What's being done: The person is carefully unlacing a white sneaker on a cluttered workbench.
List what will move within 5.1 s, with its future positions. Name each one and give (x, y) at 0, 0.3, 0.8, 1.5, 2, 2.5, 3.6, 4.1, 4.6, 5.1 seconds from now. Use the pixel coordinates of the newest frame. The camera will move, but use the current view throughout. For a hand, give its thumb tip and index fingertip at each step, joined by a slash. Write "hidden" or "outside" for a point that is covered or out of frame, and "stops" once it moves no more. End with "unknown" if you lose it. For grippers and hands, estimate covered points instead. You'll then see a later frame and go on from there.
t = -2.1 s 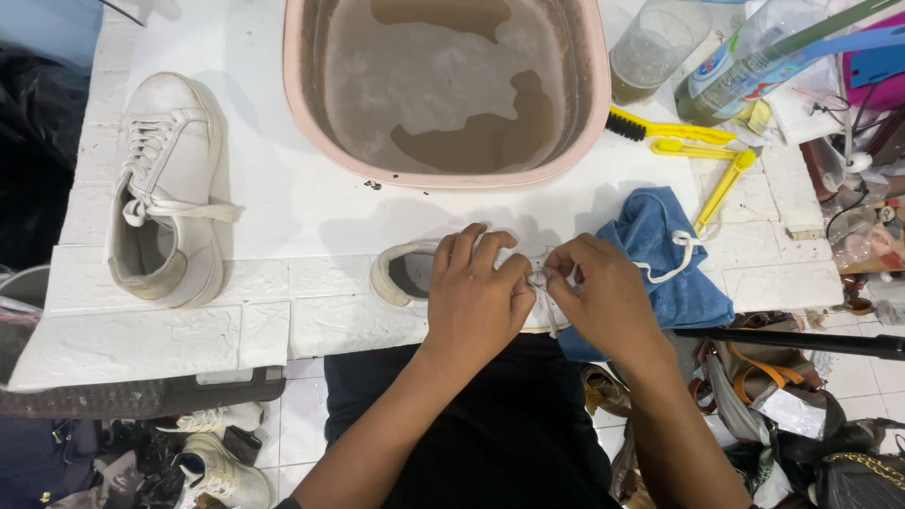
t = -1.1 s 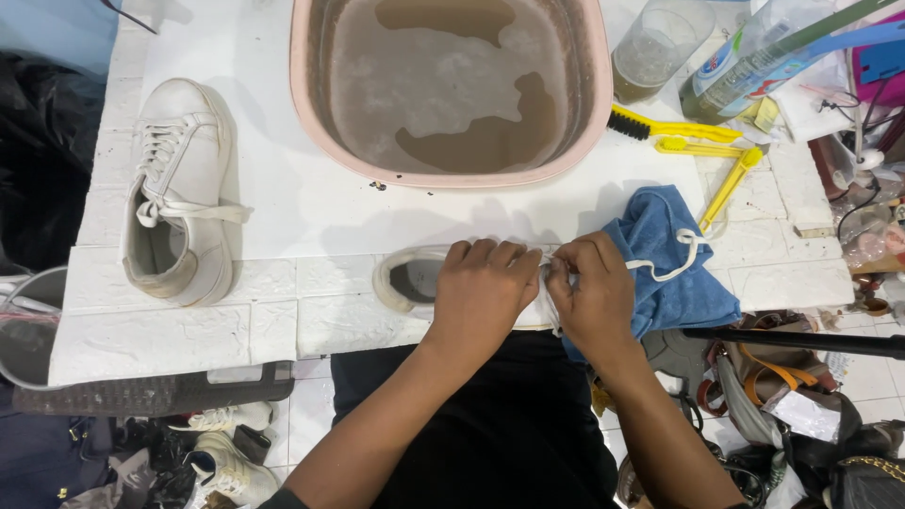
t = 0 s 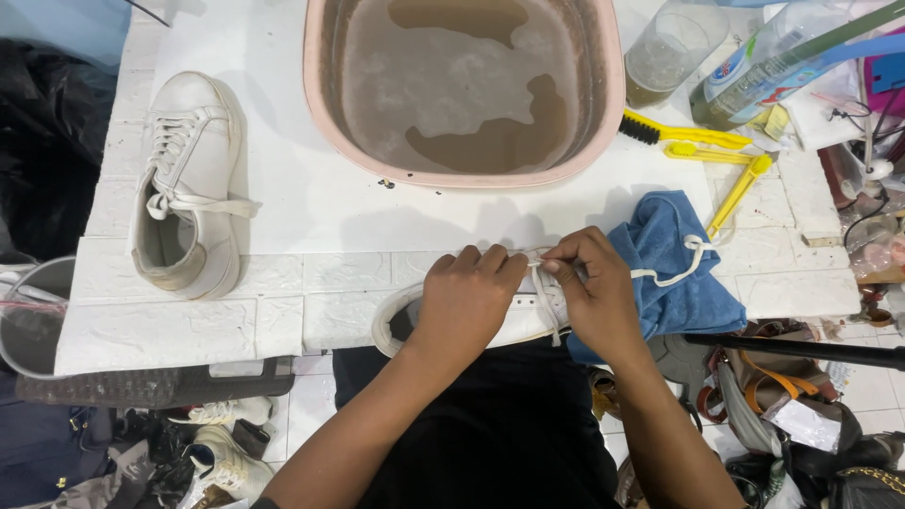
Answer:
white shoelace: (543, 280) (551, 276) (560, 278) (573, 266) (555, 292) (626, 258) (653, 258) (657, 269) (661, 281) (627, 279)
left hand: (499, 266)/(515, 266) (504, 263)/(514, 264) (538, 299)/(550, 294) (528, 299)/(539, 289) (525, 294)/(544, 270) (524, 284)/(532, 260) (516, 281)/(527, 270) (567, 301)/(558, 293) (549, 273)/(540, 275) (533, 304)/(533, 290)
right hand: (551, 252)/(548, 259) (567, 255)/(565, 258) (554, 244)/(550, 256) (595, 228)/(592, 237) (544, 256)/(539, 250) (717, 212)/(708, 220) (891, 238)/(882, 245) unknown

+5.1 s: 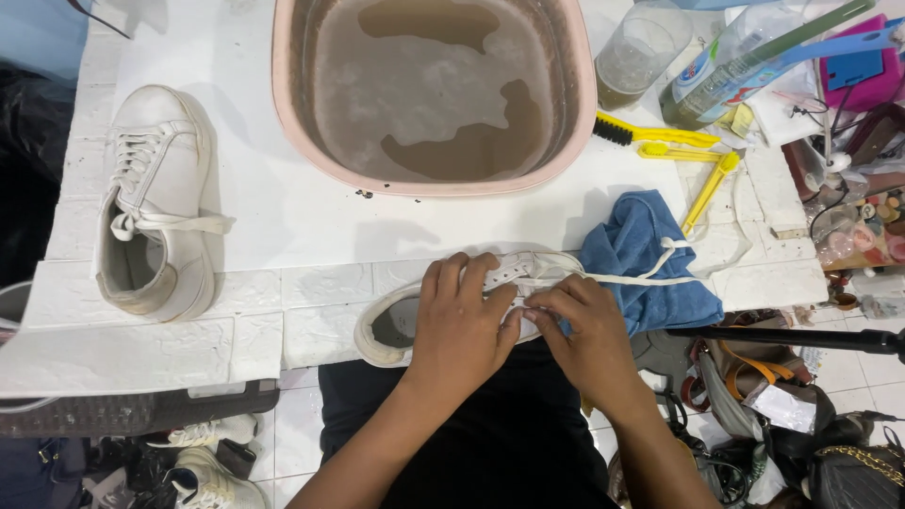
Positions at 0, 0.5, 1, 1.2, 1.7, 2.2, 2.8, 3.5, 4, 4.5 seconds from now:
white shoelace: (601, 280) (597, 274) (589, 276) (562, 279) (594, 277) (548, 283) (524, 288) (516, 285) (523, 286) (531, 287)
left hand: (511, 309)/(511, 295) (513, 318)/(511, 307) (517, 316)/(520, 321) (519, 316)/(518, 316) (513, 281)/(525, 273) (455, 270)/(439, 249) (520, 331)/(509, 317) (507, 319)/(505, 317) stops
right hand: (529, 307)/(521, 303) (541, 301)/(540, 303) (552, 310)/(544, 313) (561, 299)/(558, 304) (528, 313)/(543, 306) (533, 301)/(534, 301) (539, 309)/(535, 316) (536, 304)/(552, 283) (538, 309)/(554, 275) (540, 319)/(550, 278)

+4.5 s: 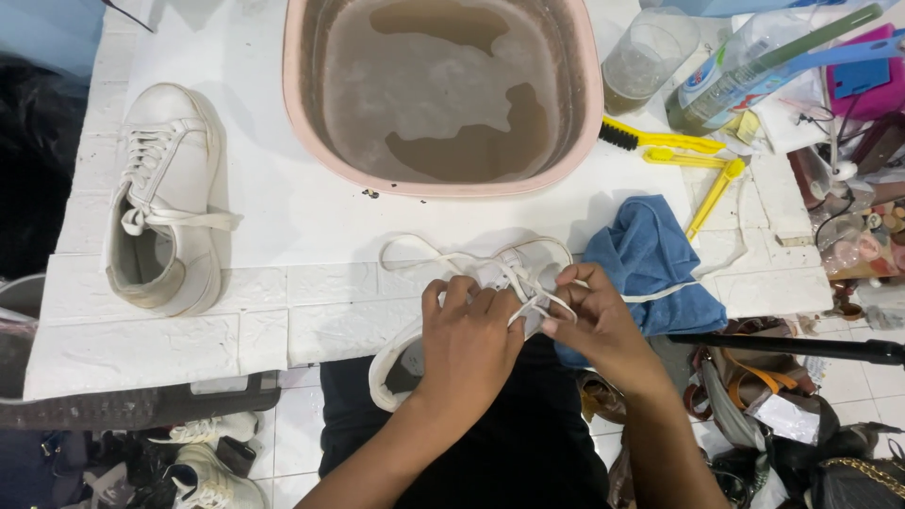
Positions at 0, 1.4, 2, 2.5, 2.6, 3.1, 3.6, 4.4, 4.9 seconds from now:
white shoelace: (534, 287) (590, 288) (585, 272) (552, 287) (559, 290) (638, 295) (632, 299) (540, 330) (539, 291)
left hand: (512, 318)/(510, 313) (510, 304)/(503, 301) (526, 320)/(494, 268) (518, 320)/(513, 269) (518, 320)/(507, 270) (516, 314)/(505, 298) (519, 314)/(516, 300) (518, 324)/(511, 313) (521, 324)/(510, 316)
right hand: (543, 319)/(553, 279) (664, 296)/(670, 295) (560, 312)/(566, 296) (559, 310)/(564, 322) (583, 315)/(585, 329) (779, 318)/(756, 325) (681, 293)/(693, 278) (582, 491)/(569, 484) (546, 282)/(544, 270)

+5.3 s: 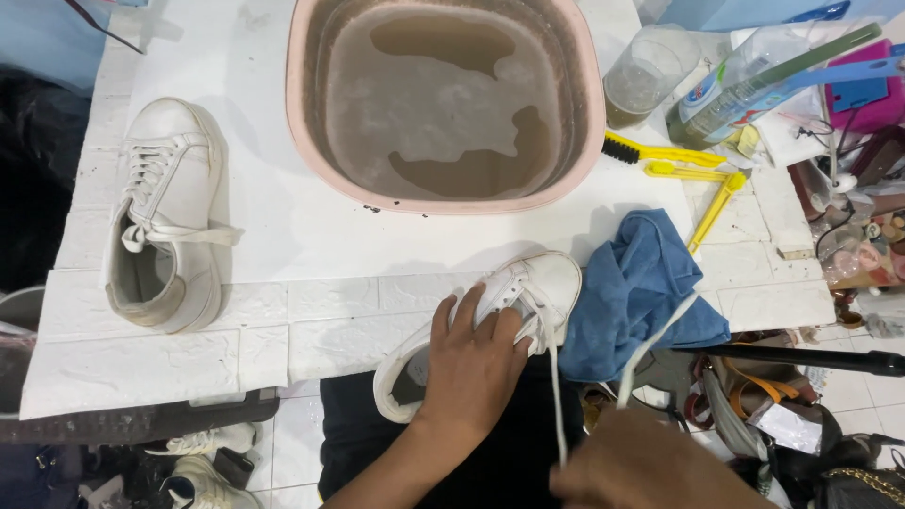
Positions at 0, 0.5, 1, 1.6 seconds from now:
white shoelace: (554, 365) (537, 317) (544, 321) (551, 306)
right hand: (569, 448)/(566, 429) (531, 292)/(536, 286) (544, 292)/(550, 312) (589, 282)/(597, 302)

